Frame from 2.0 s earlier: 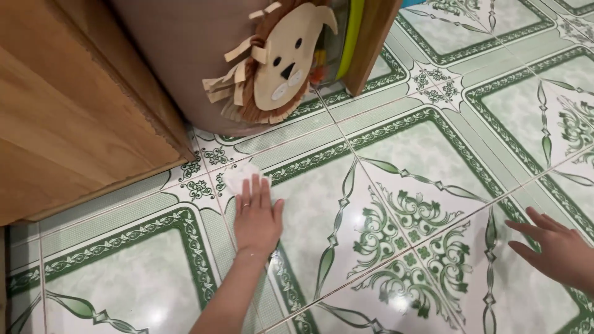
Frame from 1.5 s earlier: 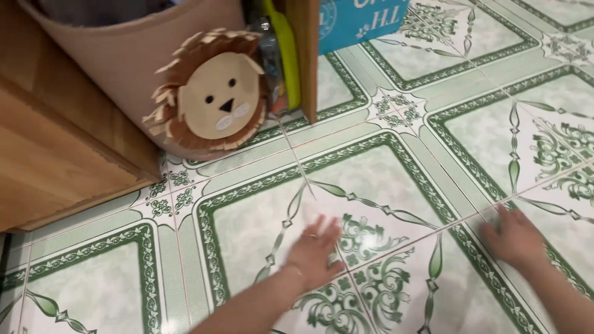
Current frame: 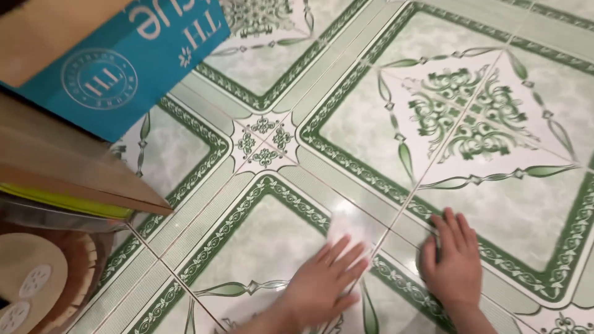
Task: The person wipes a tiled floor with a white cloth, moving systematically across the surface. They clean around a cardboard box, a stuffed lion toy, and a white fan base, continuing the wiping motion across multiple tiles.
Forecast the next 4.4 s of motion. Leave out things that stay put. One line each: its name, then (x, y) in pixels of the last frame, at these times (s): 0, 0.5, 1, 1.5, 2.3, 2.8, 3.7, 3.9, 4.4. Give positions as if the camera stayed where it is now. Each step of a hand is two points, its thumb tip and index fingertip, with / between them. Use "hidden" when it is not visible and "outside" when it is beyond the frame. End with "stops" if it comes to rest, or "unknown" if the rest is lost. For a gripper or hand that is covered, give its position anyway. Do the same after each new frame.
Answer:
white cloth: (349, 232) (338, 227) (315, 242) (288, 216) (248, 295) (211, 203) (296, 218) (198, 241) (252, 177)
left hand: (358, 299)/(365, 261) (359, 284)/(362, 247) (332, 311)/(338, 270) (310, 271)/(313, 236) outside/(270, 313) (247, 226)/(241, 200) (310, 268)/(313, 232) (227, 278)/(221, 241) (285, 210)/(274, 180)
right hand: (430, 240)/(431, 217) (446, 238)/(450, 213) (455, 244)/(459, 217) (454, 240)/(458, 214) (463, 240)/(469, 213) (463, 242)/(467, 215) (469, 245)/(471, 218) (468, 245)/(474, 220) (457, 246)/(464, 218)

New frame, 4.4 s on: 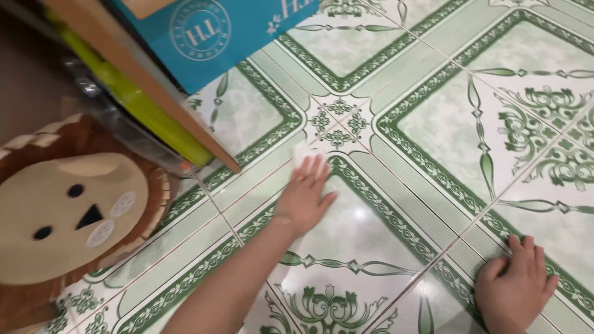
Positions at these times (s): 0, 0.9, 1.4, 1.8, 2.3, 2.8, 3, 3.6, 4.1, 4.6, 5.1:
white cloth: (309, 158) (336, 225) (309, 144) (408, 172) (312, 229) (267, 176) (318, 151) (403, 204) (351, 209) (225, 128) (274, 89)
left hand: (337, 194)/(328, 165) (347, 274)/(354, 242) (339, 172)/(329, 147) (429, 223)/(427, 189) (319, 277)/(328, 249) (294, 207)/(287, 179) (342, 186)/(335, 158) (415, 259)/(415, 221) (362, 254)/(367, 224) (261, 124)/(241, 118) (307, 109)/(288, 89)
right hand: (501, 262)/(511, 237) (510, 268)/(519, 243) (498, 265)/(508, 240) (499, 266)/(507, 241) (504, 269)/(513, 245) (501, 268)/(510, 244) (500, 268)/(509, 243) (497, 273)/(506, 248) (498, 276)/(508, 251) (501, 278)/(509, 252) (504, 291)/(514, 263)

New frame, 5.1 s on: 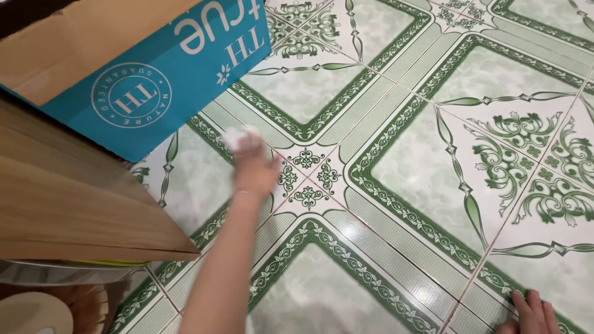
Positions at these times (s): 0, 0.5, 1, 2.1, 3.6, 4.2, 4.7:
white cloth: (240, 139) (354, 254) (250, 237) (288, 265) (264, 224) (443, 298) (243, 276)
left hand: (279, 157)/(256, 136) (372, 319)/(370, 271) (285, 274)/(270, 240) (310, 314)/(307, 277) (300, 257)/(283, 225) outside/(460, 323) (271, 325)/(264, 282)

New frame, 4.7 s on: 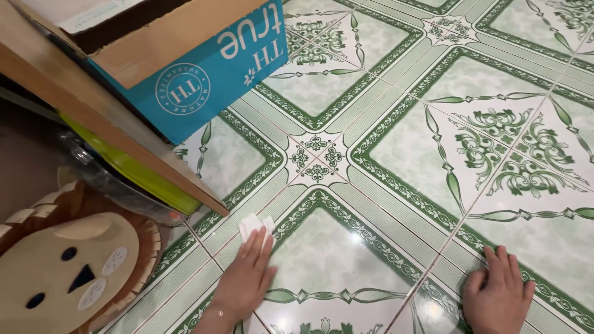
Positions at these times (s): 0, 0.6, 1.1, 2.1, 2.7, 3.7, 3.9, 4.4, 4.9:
white cloth: (256, 229) (254, 162) (416, 230) (437, 247) (541, 215) (552, 199) (550, 232) outside outside
left hand: (279, 266)/(273, 236) (289, 176)/(269, 159) (433, 294)/(428, 250) (454, 308)/(445, 262) (565, 269)/(544, 223) (558, 251)/(560, 218) (541, 287)/(556, 252) outside outside
right hand: (483, 273)/(487, 250) (477, 271)/(481, 246) (468, 279)/(473, 252) outside outside outside outside outside outside

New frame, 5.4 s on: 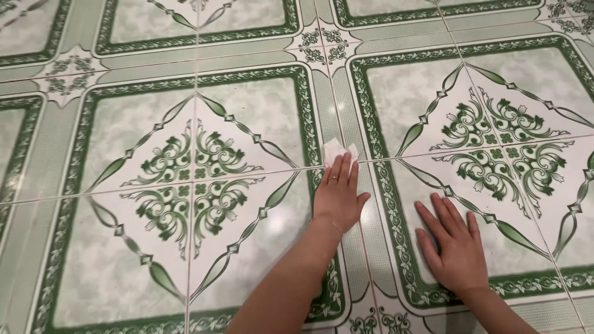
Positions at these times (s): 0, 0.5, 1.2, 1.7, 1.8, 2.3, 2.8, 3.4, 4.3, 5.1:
white cloth: (339, 155) (311, 272) (315, 247) (348, 160) (341, 159) (159, 214) (202, 228) (362, 238) (138, 276) (343, 297)
left hand: (368, 194)/(355, 163) outside/(334, 288) (345, 305)/(337, 258) (379, 201)/(365, 168) (372, 198)/(357, 167) (201, 229)/(178, 208) (245, 255)/(224, 224) (384, 304)/(382, 253) (185, 302)/(161, 268) outside/(357, 317)
right hand: (421, 234)/(417, 205) (420, 242)/(418, 213) (401, 241)/(401, 213) (407, 245)/(406, 218) (407, 245)/(406, 218) (412, 242)/(408, 215) (411, 247)/(404, 217) (414, 269)/(403, 238) (427, 253)/(412, 228) (415, 263)/(403, 236)

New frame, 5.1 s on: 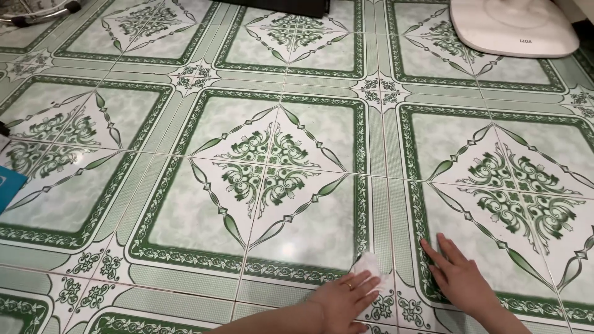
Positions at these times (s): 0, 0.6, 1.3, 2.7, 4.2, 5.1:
white cloth: (369, 271) (195, 204) (222, 160) (371, 153) (367, 97) (276, 136)
left hand: (368, 329)/(378, 292) (224, 220)/(210, 203) (250, 176)/(238, 159) (390, 182)/(384, 160) (385, 117)/(372, 100) (306, 156)/(287, 140)
right hand: (432, 269)/(424, 243) (433, 266)/(424, 241) (437, 205)/(430, 185) (396, 130)/(401, 118) (405, 135)/(402, 122) (405, 137)/(401, 125)

